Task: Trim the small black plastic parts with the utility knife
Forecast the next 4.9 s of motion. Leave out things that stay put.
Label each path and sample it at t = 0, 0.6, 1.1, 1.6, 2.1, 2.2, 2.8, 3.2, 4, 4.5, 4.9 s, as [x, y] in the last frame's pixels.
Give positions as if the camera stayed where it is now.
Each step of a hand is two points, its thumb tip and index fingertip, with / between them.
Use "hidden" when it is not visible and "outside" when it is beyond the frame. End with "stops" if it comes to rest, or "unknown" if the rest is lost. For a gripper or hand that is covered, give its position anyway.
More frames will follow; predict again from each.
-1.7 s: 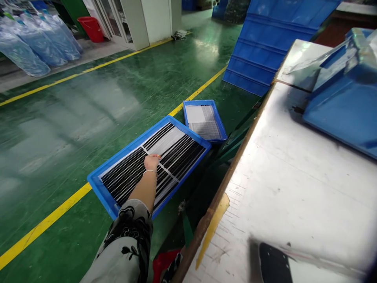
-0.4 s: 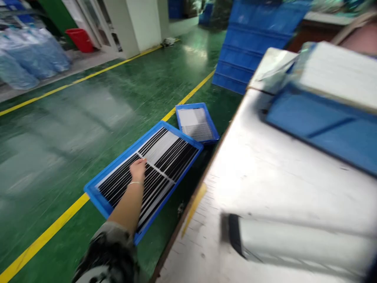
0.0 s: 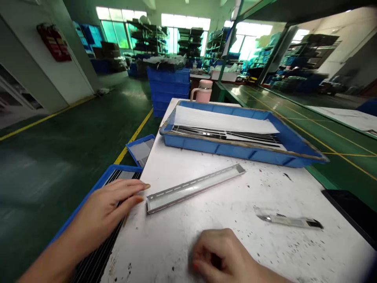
white model train car with red stripe: [197, 188] [209, 199] [219, 183] [224, 175] [221, 177] stops
long thin black plastic strip: hidden hidden hidden hidden hidden hidden [315, 170] [291, 179] [320, 210] [330, 196] [344, 189]
left hand: [137, 198]/[144, 190] [169, 206]/[181, 198] [198, 188]/[196, 174] [209, 165]/[206, 153] [251, 140]/[247, 137] [251, 141]/[247, 138] [328, 189]/[301, 184] [302, 198]/[281, 188] [312, 220]/[301, 219] [315, 208]/[304, 216] unknown
right hand: [195, 264]/[193, 268] outside [333, 183]/[322, 185] [321, 192]/[315, 196] [316, 188]/[312, 189] [318, 189]/[313, 189] [305, 191]/[297, 189] [304, 191]/[295, 192] [368, 181]/[333, 183] [365, 170]/[342, 175] [361, 167]/[338, 172]

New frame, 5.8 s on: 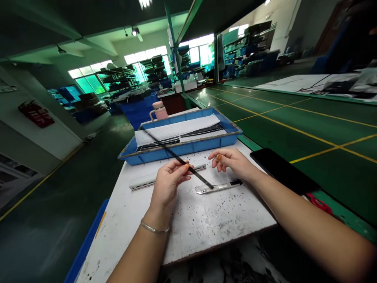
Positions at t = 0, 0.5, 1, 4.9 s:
long thin black plastic strip: [178, 158] [146, 202] [152, 225] [186, 277]
silver utility knife with black end: [219, 187] [219, 187] [219, 187] [207, 277]
left hand: [190, 164]/[188, 163] [171, 199]/[165, 196] [193, 273]/outside [185, 264]/outside
right hand: [215, 156]/[209, 160] [206, 199]/[201, 212] [208, 212]/[210, 232] outside/[197, 266]

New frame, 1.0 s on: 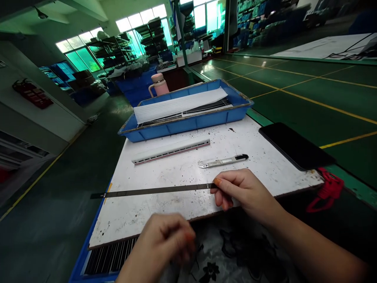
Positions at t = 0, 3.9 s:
long thin black plastic strip: [154, 190] [188, 234]
silver utility knife with black end: [224, 162] [208, 236]
left hand: [195, 231]/[198, 242] [188, 225]/[187, 246]
right hand: [212, 179]/[213, 197] [227, 247]/[199, 226]

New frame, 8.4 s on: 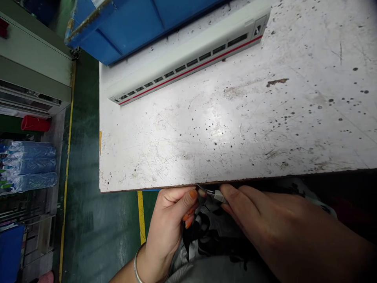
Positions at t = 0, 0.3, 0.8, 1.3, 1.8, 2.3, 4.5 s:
left hand: [198, 186]/[192, 216] [197, 186]/[189, 217] [196, 187]/[186, 217] [198, 188]/[202, 207] [197, 188]/[207, 199] [198, 187]/[206, 201] [197, 189]/[200, 206]
right hand: [252, 220]/[222, 201] [249, 222]/[219, 196] [249, 220]/[221, 192] [235, 208]/[217, 192] [254, 225]/[221, 202] [252, 221]/[224, 203] unknown

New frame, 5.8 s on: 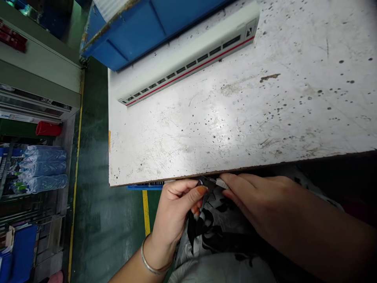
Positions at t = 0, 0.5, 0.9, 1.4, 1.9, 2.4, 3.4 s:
long thin black plastic strip: [197, 197] [192, 198] [194, 195] [197, 191] stops
silver utility knife with black end: hidden [231, 186] [224, 187] stops
left hand: [207, 185]/[208, 195] [196, 177]/[207, 188] [199, 177]/[202, 197] [200, 177]/[198, 201] [198, 177]/[199, 199] [199, 178]/[198, 200] [199, 177]/[202, 193]

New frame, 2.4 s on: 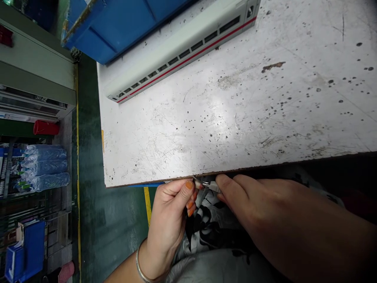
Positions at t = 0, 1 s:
left hand: [195, 180]/[194, 202] [195, 179]/[199, 195]
right hand: [247, 217]/[226, 209] [236, 216]/[233, 213]

